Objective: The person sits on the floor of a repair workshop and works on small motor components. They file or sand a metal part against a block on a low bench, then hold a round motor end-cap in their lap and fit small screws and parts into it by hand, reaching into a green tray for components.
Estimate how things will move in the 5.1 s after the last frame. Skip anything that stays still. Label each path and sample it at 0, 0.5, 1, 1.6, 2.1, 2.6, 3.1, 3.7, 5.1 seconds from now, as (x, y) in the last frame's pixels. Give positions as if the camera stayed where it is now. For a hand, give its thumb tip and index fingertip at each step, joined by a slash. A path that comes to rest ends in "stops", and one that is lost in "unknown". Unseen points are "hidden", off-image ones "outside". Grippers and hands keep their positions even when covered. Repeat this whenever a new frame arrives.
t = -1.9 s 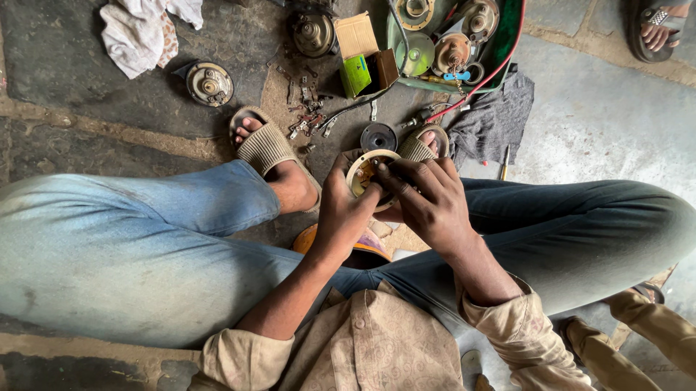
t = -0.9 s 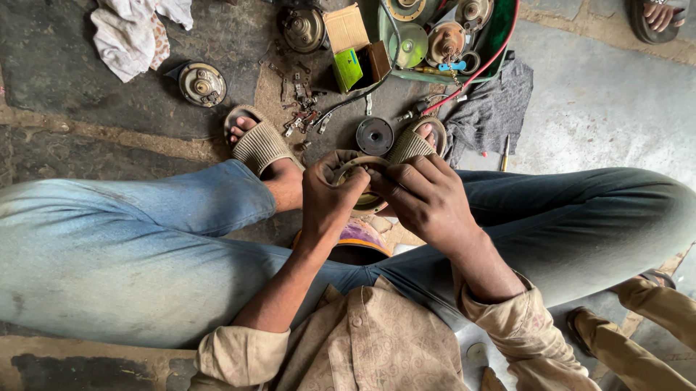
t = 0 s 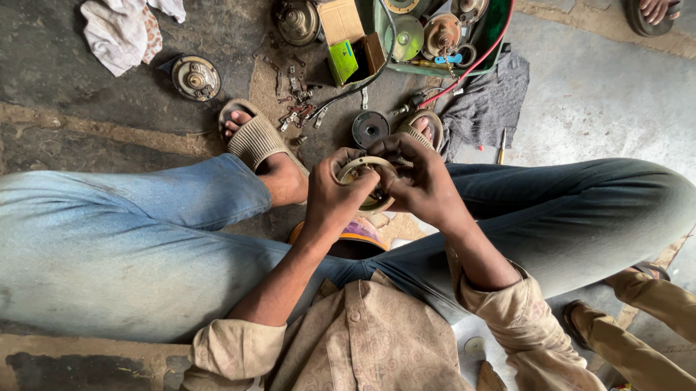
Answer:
round cream metal end-cap housing: (365, 185) (365, 186) (396, 215) (405, 225) (407, 235) (396, 222) (402, 230) (404, 234) (400, 225)
rusty copper-coloured round motor unit: (442, 36) (442, 36) (442, 36) (442, 36) (442, 36) (442, 36) (442, 36) (489, 13) (412, 36)
tarnished silver round motor unit: (468, 5) (468, 5) (468, 5) (468, 5) (468, 5) (468, 5) (468, 5) (468, 5) outside
thin greenish metal disc: (403, 38) (403, 38) (403, 38) (403, 38) (410, 34) outside hidden hidden hidden
left hand: (372, 172)/(370, 166) (368, 173)/(368, 166) (404, 205)/(406, 194) (412, 216)/(407, 211) (414, 225)/(411, 218) (404, 209)/(401, 205) (409, 221)/(407, 216) (411, 224)/(410, 216) (407, 215)/(404, 208)
right hand: (381, 180)/(376, 149) (375, 181)/(373, 154) (418, 115)/(412, 120) (353, 129)/(347, 119) (407, 41)/(431, 8) outside outside (479, 9)/outside outside

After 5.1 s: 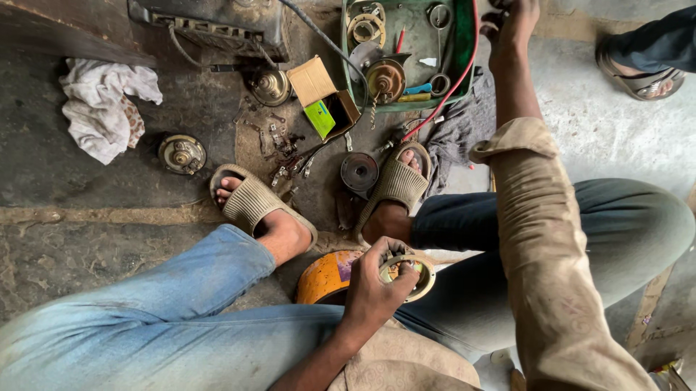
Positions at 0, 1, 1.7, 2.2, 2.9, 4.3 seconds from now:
round cream metal end-cap housing: (406, 277) (413, 281) (358, 252) (230, 19) (246, 45) (248, 50)
tarnished silver round motor unit: (498, 16) (422, 30) stops
left hand: (411, 267)/(406, 259) (419, 272)/(414, 260) (360, 255)/(362, 236) (249, 10)/outside (271, 47)/(266, 5) (276, 45)/outside
right hand: outside (444, 44)/(451, 15) (441, 32)/(449, 33) outside outside outside

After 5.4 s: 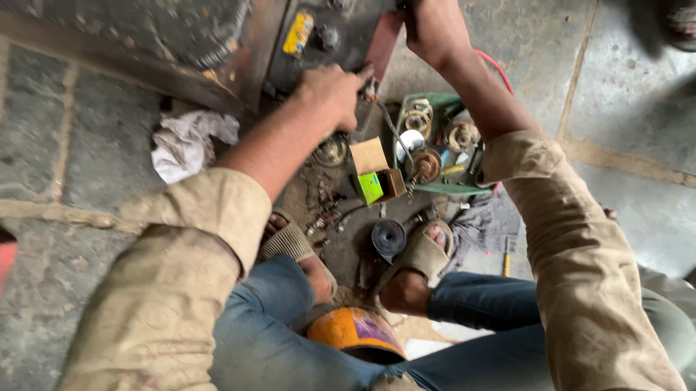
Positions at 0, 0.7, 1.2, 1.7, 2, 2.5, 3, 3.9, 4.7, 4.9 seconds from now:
round cream metal end-cap housing: hidden (322, 124) hidden hidden hidden hidden hidden (324, 123) (375, 233) (365, 255)
left hand: (345, 126)/(351, 86) (344, 126)/(350, 89) (347, 127)/(347, 95) (345, 126)/(343, 100) (348, 129)/(346, 94) (347, 124)/(344, 99) (349, 126)/(349, 96) (343, 122)/(357, 80) (387, 220)/(377, 203) (371, 245)/(361, 231)
right hand: (395, 14)/(391, 5) (396, 44)/(387, 39) (393, 51)/(388, 45) (394, 60)/(384, 43) (397, 43)/(383, 10) (386, 47)/(380, 23) (392, 47)/(384, 25) (418, 22)/(416, 15) (395, 268)/(397, 255) (383, 290)/(390, 276)

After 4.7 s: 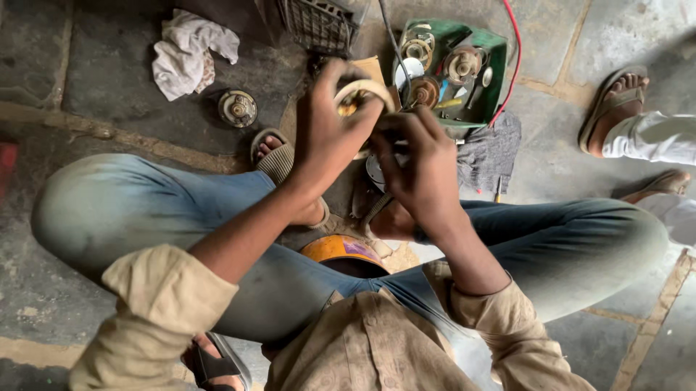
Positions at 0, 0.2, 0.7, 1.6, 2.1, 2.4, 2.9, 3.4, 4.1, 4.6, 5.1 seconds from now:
round cream metal end-cap housing: (362, 112) (351, 141) (337, 195) (346, 175) (344, 166) (345, 165) (347, 158) (349, 157) (353, 156) (358, 158) (359, 160)
left hand: (374, 98)/(365, 79) (358, 130)/(349, 115) (337, 184)/(330, 169) (342, 161)/(336, 147) (338, 155)/(333, 140) (338, 154)/(334, 139) (339, 149)/(335, 134) (341, 145)/(338, 131) (349, 144)/(343, 130) (353, 147)/(347, 130) (354, 148)/(352, 136)
right hand: (378, 142)/(380, 125) (367, 171)/(374, 155) (351, 215)/(359, 196) (359, 179)/(364, 168) (360, 173)/(361, 160) (359, 172)/(362, 161) (383, 129)/(390, 128) (379, 131)/(386, 129) (377, 161)/(381, 155) (374, 169)/(377, 154) (411, 149)/(406, 136)

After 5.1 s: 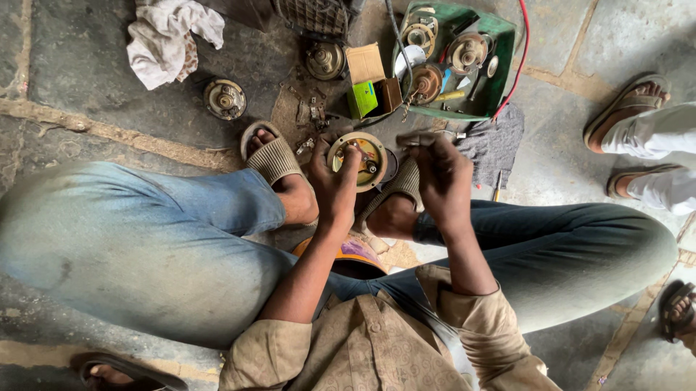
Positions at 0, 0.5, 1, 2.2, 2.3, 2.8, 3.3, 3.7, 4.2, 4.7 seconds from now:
round cream metal end-cap housing: (357, 162) (349, 161) (348, 160) (368, 170) (369, 170) (372, 172) (372, 174) (375, 175) (372, 171) (369, 167)
left hand: (352, 148)/(350, 136) (341, 147)/(340, 132) (342, 148)/(340, 132) (368, 156)/(368, 140) (368, 156)/(368, 139) (366, 158)/(370, 141) (359, 157)/(371, 145) (375, 159)/(378, 146) (376, 160)/(375, 141) (374, 158)/(369, 136)
right hand: (413, 152)/(408, 138) (384, 166)/(382, 160) (378, 174)/(383, 162) (395, 171)/(395, 164) (391, 172)/(393, 168) (394, 196)/(391, 181) (397, 204)/(389, 183) (395, 200)/(389, 176) (401, 190)/(393, 163) (400, 192)/(394, 159)

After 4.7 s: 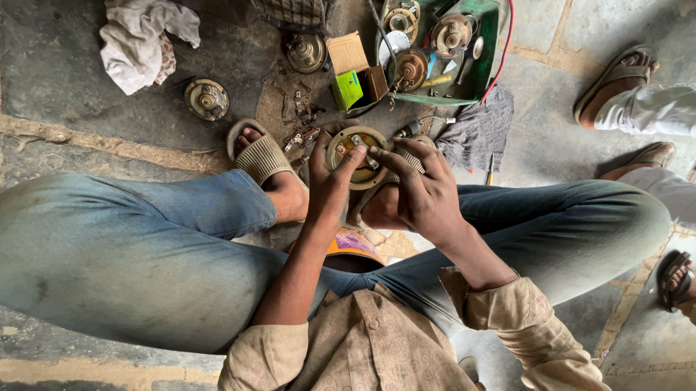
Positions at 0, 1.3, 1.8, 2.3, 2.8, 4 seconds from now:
round cream metal end-cap housing: (358, 157) (278, 139) (293, 145) (314, 150) (319, 152) (327, 159)
rusty copper-coloured round motor unit: (408, 68) (408, 68) (408, 68) (411, 66) (462, 73) (469, 79)
small metal contact strip: (365, 153) (286, 132) (301, 140) (323, 147) (328, 149) (335, 155)
left hand: (362, 148)/(356, 125) (274, 125)/(250, 111) (291, 133)/(272, 116) (316, 140)/(300, 123) (322, 142)/(308, 125) (331, 148)/(317, 130)
right hand: (390, 181)/(381, 147) (351, 139)/(342, 122) (383, 119)/(385, 113) (392, 73)/(429, 36) (445, 65)/(467, 51) (435, 2)/(447, 4)

